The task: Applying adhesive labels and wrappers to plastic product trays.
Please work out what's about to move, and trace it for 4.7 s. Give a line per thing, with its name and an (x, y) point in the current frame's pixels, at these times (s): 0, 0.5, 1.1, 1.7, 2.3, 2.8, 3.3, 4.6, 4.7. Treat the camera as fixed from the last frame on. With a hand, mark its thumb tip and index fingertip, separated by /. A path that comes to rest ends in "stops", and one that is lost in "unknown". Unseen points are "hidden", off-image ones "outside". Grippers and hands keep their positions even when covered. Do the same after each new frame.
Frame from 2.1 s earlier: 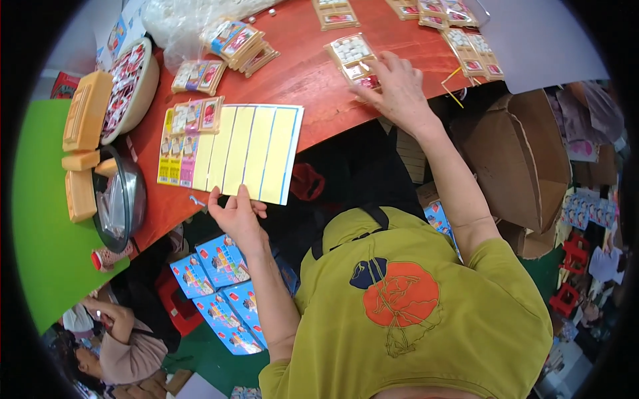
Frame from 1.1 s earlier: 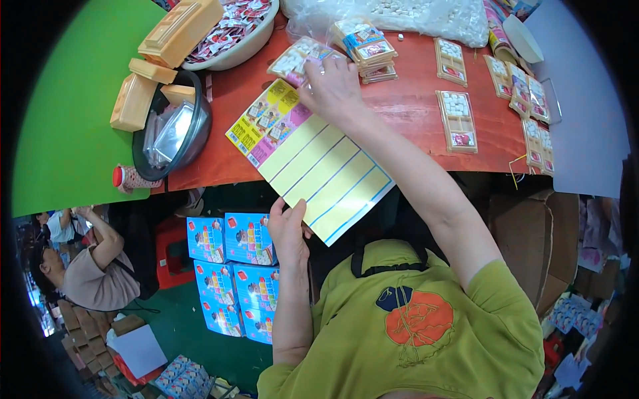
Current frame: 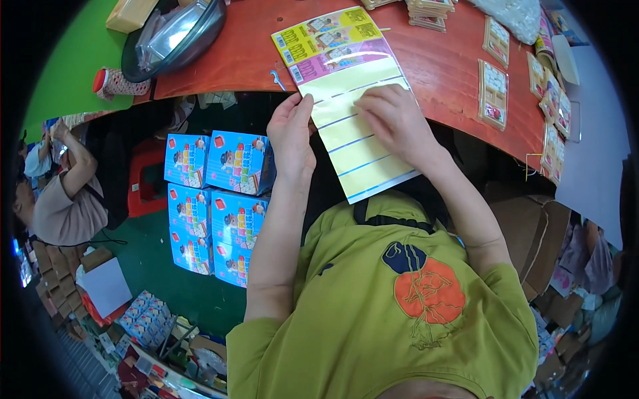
yellow label backing sheet: (347, 100) (364, 103) (361, 108) (279, 61) (304, 47) stops
beige plastic candy tray: (492, 95) (492, 95) (492, 95) (492, 95) (492, 95) (492, 95) (492, 95) (465, 125) (464, 125)
pink label strip: (340, 60) (358, 61) (362, 64) (497, 60) (473, 98) (492, 120) (490, 98) (462, 129) (461, 129)
yellow label strip: (334, 42) (344, 44) (349, 46) (250, 11) (271, 6) stops
left hand: (307, 97)/(306, 93) (326, 96)/(326, 87) (326, 96)/(326, 90) (234, 58)/(233, 55) (444, 87)/(456, 101) (472, 103)/(467, 105) (472, 85)/(454, 70) (452, 131)/(427, 129) (458, 133)/(443, 134)
right hand: (365, 115)/(359, 102) (332, 95)/(328, 86) (333, 97)/(332, 89) (542, 98)/(536, 86) (489, 137)/(511, 117) (516, 135)/(524, 125) (510, 107)/(516, 101) (477, 142)/(478, 121) (476, 142)/(477, 120)

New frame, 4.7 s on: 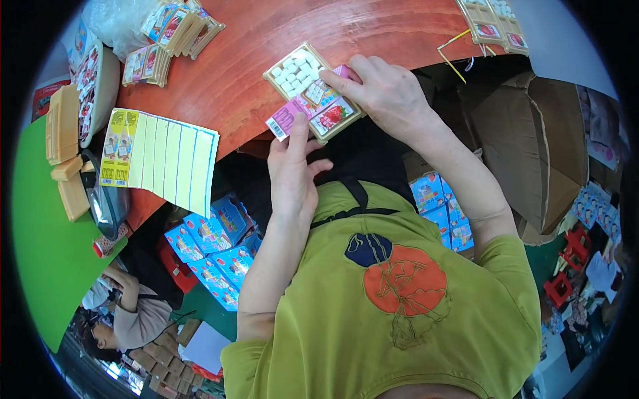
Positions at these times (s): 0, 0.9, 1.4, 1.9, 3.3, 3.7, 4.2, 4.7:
yellow label backing sheet: (160, 157) (160, 157) (160, 157) (160, 157) (160, 157) (176, 144) (182, 145) (186, 140)
beige plastic candy tray: (313, 94) (334, 115) (323, 110) (307, 229) (122, 73) (111, 103) (127, 141) (127, 141)
pink label strip: (313, 100) (345, 147) (325, 143) (323, 208) hidden hidden (124, 148) (124, 148)
left hand: (303, 114)/(305, 118) (336, 146)/(329, 133) (325, 144)/(305, 126) (297, 192)/(269, 168) (171, 192)/(164, 192) (134, 174)/(135, 171) (144, 169)/(145, 165) (148, 165)/(148, 162)
right hand: (351, 91)/(325, 73) (362, 120)/(346, 98) (347, 145)/(334, 115) (339, 202)/(324, 193) (129, 57)/(126, 48) (131, 114)/(126, 110) (147, 165)/(144, 163) (144, 159)/(143, 154)

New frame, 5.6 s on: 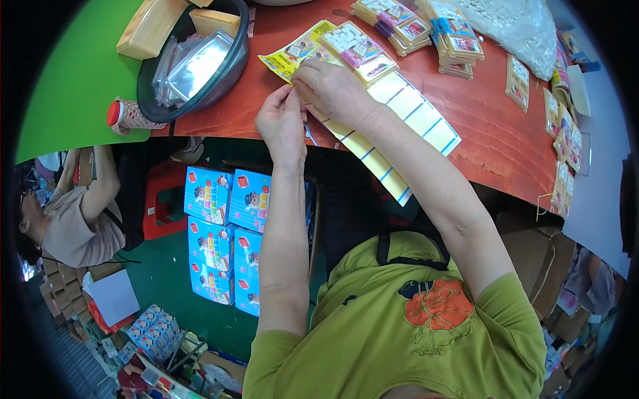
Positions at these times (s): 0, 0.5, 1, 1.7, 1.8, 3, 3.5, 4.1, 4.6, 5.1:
yellow label backing sheet: (361, 110) (362, 109) (332, 93) (338, 87) stops
beige plastic candy tray: (358, 53) (358, 53) (358, 53) (430, 93) (427, 91) (425, 96) stops
beige plastic candy tray: (517, 83) (517, 83) (517, 83) (517, 83) (517, 83) (503, 106) (510, 144) (536, 165) stops
yellow label strip: (308, 61) (307, 58) (392, 4) (554, 137) (553, 140) (522, 136) (547, 135) (530, 167) (508, 146) (502, 150)
left hand: (297, 87)/(296, 84) (296, 88)/(297, 84) (269, 80)/(258, 72) (441, 119)/(429, 97) (438, 115)/(426, 95) (460, 120)/(463, 124) (499, 122)/(495, 116) (507, 149)/(503, 152) (490, 129)/(480, 135) (481, 137)/(470, 145)
right hand: (300, 88)/(300, 82) (298, 80)/(302, 74) (444, 8)/(432, 4) (582, 179)/(583, 163) (582, 183)/(583, 167) (493, 111)/(505, 101) (517, 152)/(525, 135) (545, 182)/(544, 156) (525, 158)/(526, 146) (507, 165)/(509, 150)

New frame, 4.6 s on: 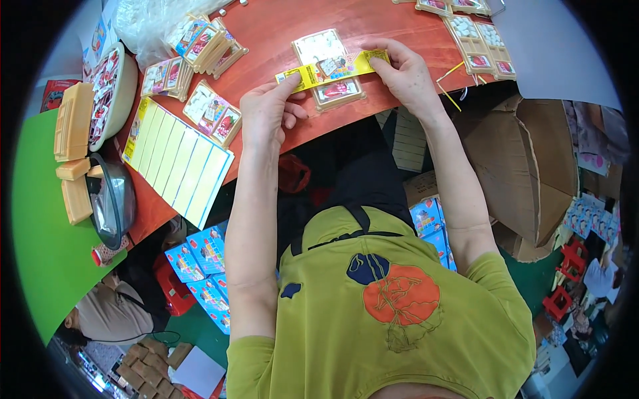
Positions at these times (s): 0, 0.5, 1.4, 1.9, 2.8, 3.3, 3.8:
beige plastic candy tray: (327, 69) (327, 69) (318, 127) (318, 148) (299, 189) (279, 140) (203, 107)
yellow label strip: (332, 69) (326, 78) (319, 126) (317, 153) (310, 193) (300, 151) (209, 117)
left hand: (296, 74)/(298, 86) (297, 87)/(296, 104) (304, 150)/(291, 138) (310, 165)/(290, 156) (301, 172)/(294, 149) (286, 155)/(281, 160) (212, 156)/(203, 152)
right hand: (373, 58)/(366, 43) (362, 82)/(345, 67) (353, 108)/(346, 100) (339, 147)/(324, 129) (323, 197)/(309, 170) (302, 146)/(293, 124) (213, 109)/(218, 93)

